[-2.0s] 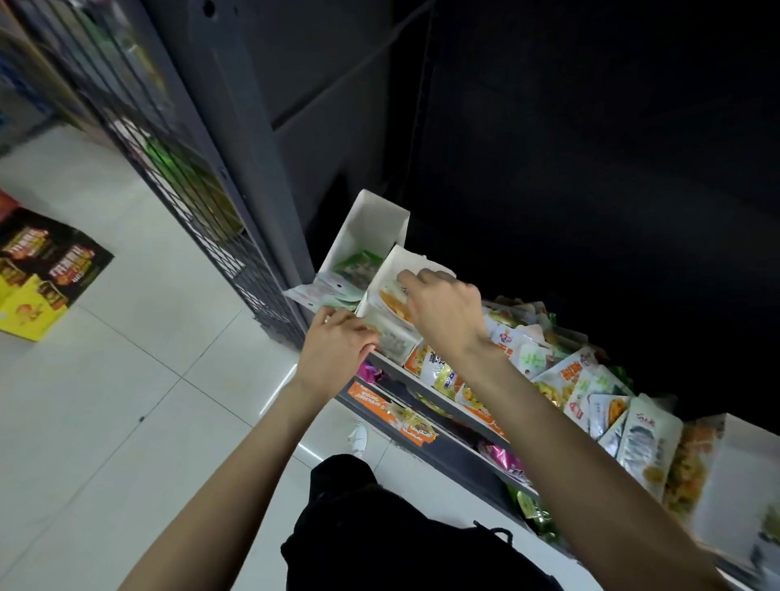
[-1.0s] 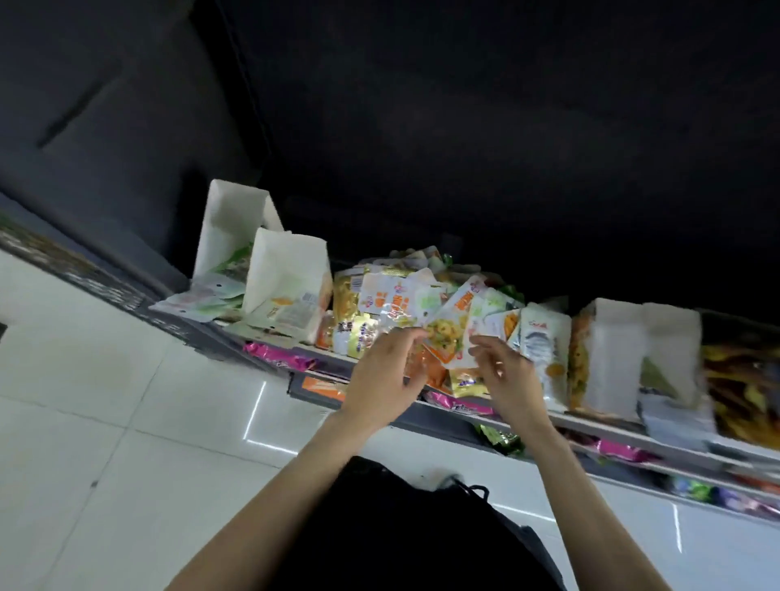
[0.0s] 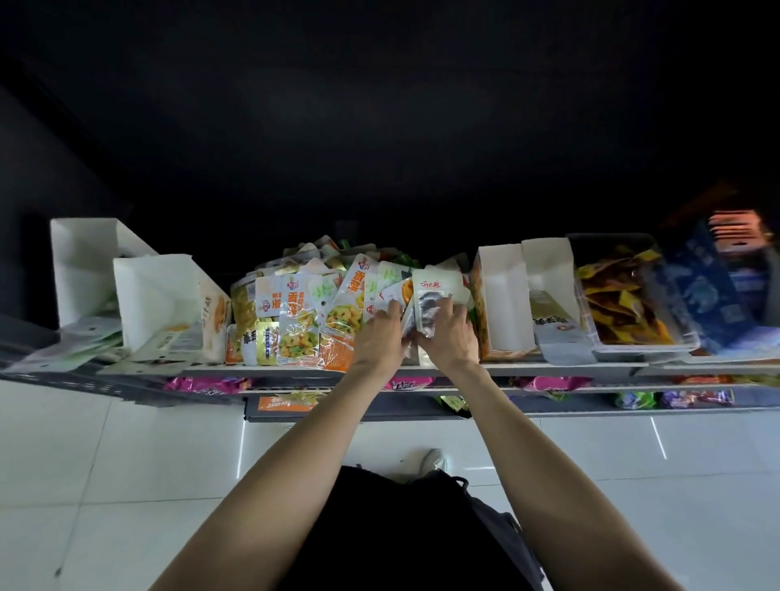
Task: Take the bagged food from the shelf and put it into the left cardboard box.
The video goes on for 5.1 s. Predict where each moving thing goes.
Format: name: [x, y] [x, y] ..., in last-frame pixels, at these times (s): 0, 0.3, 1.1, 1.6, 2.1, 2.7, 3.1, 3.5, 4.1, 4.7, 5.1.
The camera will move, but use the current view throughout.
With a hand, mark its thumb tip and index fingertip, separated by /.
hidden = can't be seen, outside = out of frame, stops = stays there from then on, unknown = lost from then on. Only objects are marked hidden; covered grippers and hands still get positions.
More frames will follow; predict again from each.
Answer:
pale enoki mushroom packet: [436, 311] [418, 314] [189, 302] [96, 311] [145, 334] [156, 344] [156, 344] [156, 344] [156, 344] hidden hidden
pale enoki mushroom packet: hidden [453, 298] [424, 300] [424, 300] [424, 300] [424, 300] [404, 306] [403, 316] [229, 272] [162, 330] [173, 330]
left hand: [411, 333]/[395, 307] [398, 330]/[396, 311] [164, 297]/[154, 281] [81, 315]/[77, 310] [109, 341]/[117, 331] [288, 305]/[292, 290] [385, 320]/[378, 288] [387, 318]/[382, 303] [160, 377]/[160, 337] [144, 386]/[153, 373] [132, 375]/[138, 369]
right hand: [412, 332]/[439, 307] [467, 291]/[471, 272] [213, 281]/[210, 254] [142, 299]/[131, 296] [201, 327]/[184, 326] [362, 313]/[360, 297] [397, 345]/[395, 323] [413, 319]/[436, 303] [257, 281]/[258, 263] [205, 337]/[196, 329] [198, 345]/[196, 341]

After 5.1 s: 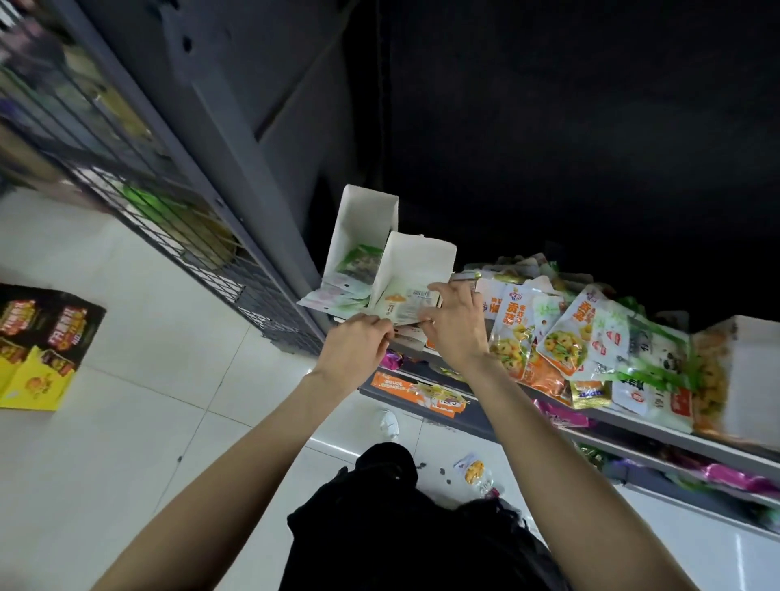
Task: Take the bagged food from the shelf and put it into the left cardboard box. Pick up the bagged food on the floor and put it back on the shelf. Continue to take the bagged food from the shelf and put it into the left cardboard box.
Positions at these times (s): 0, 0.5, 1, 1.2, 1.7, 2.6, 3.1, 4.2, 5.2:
pale enoki mushroom packet: [477, 475] [477, 475] [477, 475] [477, 475] [479, 483] [572, 571] [560, 398] [399, 315] [399, 315]
orange and white snack packet: [570, 334] [570, 334] [570, 334] [570, 334] [570, 334] [570, 334] [570, 334] [570, 334] [577, 299]
left hand: [385, 338]/[388, 334] [485, 468]/[489, 470] [474, 508]/[472, 504] [468, 495]/[467, 489] [470, 474]/[491, 463] [555, 572]/[553, 539] [397, 402]/[402, 367] [425, 373]/[425, 334] [583, 311]/[566, 299]
right hand: [427, 327]/[425, 322] [534, 482]/[523, 472] [532, 559]/[527, 549] [509, 519]/[509, 514] [490, 488]/[501, 479] outside/[604, 586] [575, 435]/[579, 409] [450, 327]/[440, 325] [609, 374]/[604, 339]

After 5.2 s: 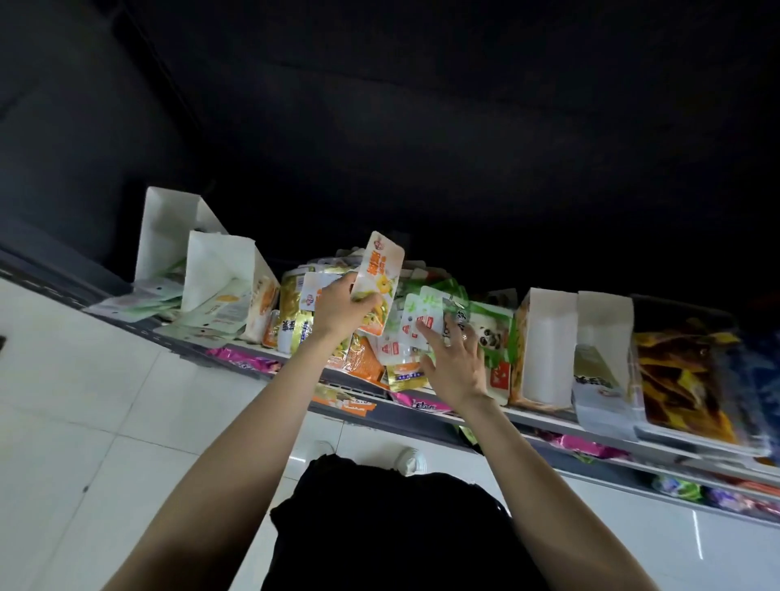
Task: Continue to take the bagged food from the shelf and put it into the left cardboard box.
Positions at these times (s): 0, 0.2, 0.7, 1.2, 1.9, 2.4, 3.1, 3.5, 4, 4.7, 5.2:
orange and white snack packet: [377, 283] [388, 293] [550, 370] [557, 362] [547, 390] stops
green panda bamboo shoot packet: [481, 329] [481, 329] [481, 329] [481, 329] [481, 329] [473, 329] [262, 304] [164, 201] [151, 268] [154, 281] [154, 281]
left hand: [380, 294]/[370, 283] [389, 311]/[378, 294] [508, 357]/[512, 311] [530, 386]/[524, 346] [411, 354]/[407, 325] [412, 355]/[409, 328] [234, 298]/[244, 283] [91, 277]/[91, 247] [125, 327]/[133, 310] [390, 342]/[380, 319] [426, 331]/[422, 328]
right hand: [422, 353]/[419, 319] [415, 320]/[441, 286] [578, 389]/[577, 377] [586, 392]/[574, 368] [472, 351]/[458, 304] [498, 336]/[484, 316] [280, 304]/[303, 261] [174, 220]/[192, 229] [185, 284]/[166, 265] [438, 361]/[442, 332] [447, 358]/[462, 310]

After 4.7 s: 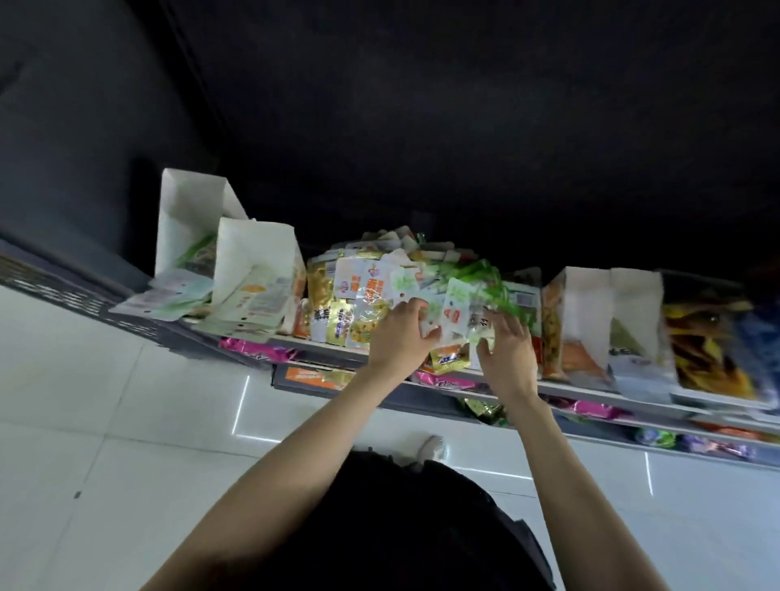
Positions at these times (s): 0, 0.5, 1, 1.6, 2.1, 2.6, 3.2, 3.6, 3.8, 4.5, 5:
green panda bamboo shoot packet: [478, 313] [487, 313] [416, 258] [181, 225] [193, 255] [193, 255] [193, 255] [193, 255] [193, 255] hidden hidden
green panda bamboo shoot packet: hidden hidden hidden [457, 315] [457, 315] [457, 315] [468, 317] [459, 277] [367, 257] [174, 243] [187, 251]
left hand: [443, 327]/[428, 304] [476, 314]/[470, 311] [320, 244]/[319, 216] [178, 321]/[188, 298] [169, 322]/[178, 291] [433, 329]/[414, 296] [451, 322]/[457, 315] [369, 256]/[365, 220] [230, 289]/[231, 270] [171, 320]/[177, 312] [164, 322]/[172, 297]
right hand: [485, 342]/[486, 314] [494, 338]/[508, 291] [423, 263]/[440, 278] [195, 223]/[196, 224] [210, 279]/[201, 266] [453, 349]/[463, 313] [466, 329]/[471, 296] [466, 281]/[466, 267] [388, 258]/[379, 263] [195, 249]/[196, 249] [196, 268]/[190, 252]

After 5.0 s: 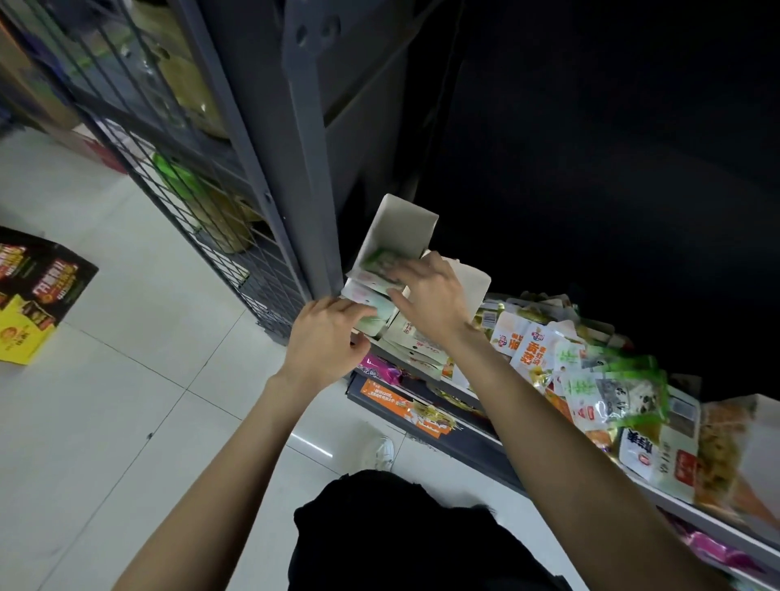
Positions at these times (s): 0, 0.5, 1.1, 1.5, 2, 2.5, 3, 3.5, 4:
green panda bamboo shoot packet: [615, 398] [615, 398] [629, 406] [658, 406] [606, 331] [411, 232] [382, 263] [381, 272] [381, 272]
left hand: [359, 334]/[370, 313] [573, 397]/[562, 374] [590, 415]/[567, 384] [651, 396]/[652, 393] [435, 310]/[443, 290] [353, 322]/[368, 309] [343, 318]/[365, 309] [514, 346]/[513, 336] [591, 407]/[564, 365]
right hand: [393, 291]/[391, 275] [589, 431]/[607, 399] [610, 433]/[620, 393] [667, 409]/[669, 385] [622, 344]/[624, 321] [439, 236]/[439, 220] [410, 293]/[401, 285] [572, 396]/[566, 377] [605, 445]/[624, 401]

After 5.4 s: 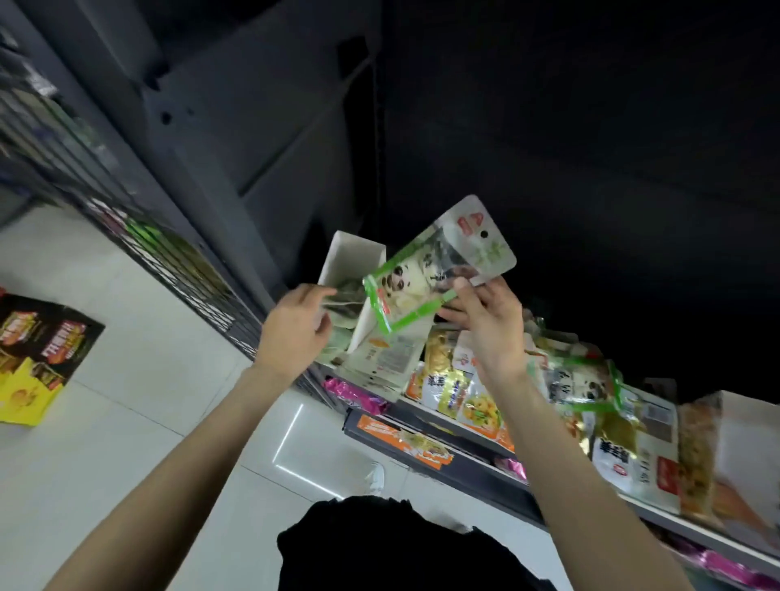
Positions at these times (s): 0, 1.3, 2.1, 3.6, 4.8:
green panda bamboo shoot packet: [439, 264] [340, 292] [340, 292] [340, 292] hidden
green panda bamboo shoot packet: [573, 383] [573, 383] [564, 382] [481, 332] [343, 275]
left hand: [322, 322]/[330, 296] [336, 323]/[336, 315] [545, 402]/[515, 354] [477, 362]/[465, 340] [328, 334]/[336, 318]
right hand: [458, 281]/[452, 271] [368, 314]/[367, 296] [546, 459]/[561, 425] [491, 341]/[507, 323] [382, 273]/[368, 270]

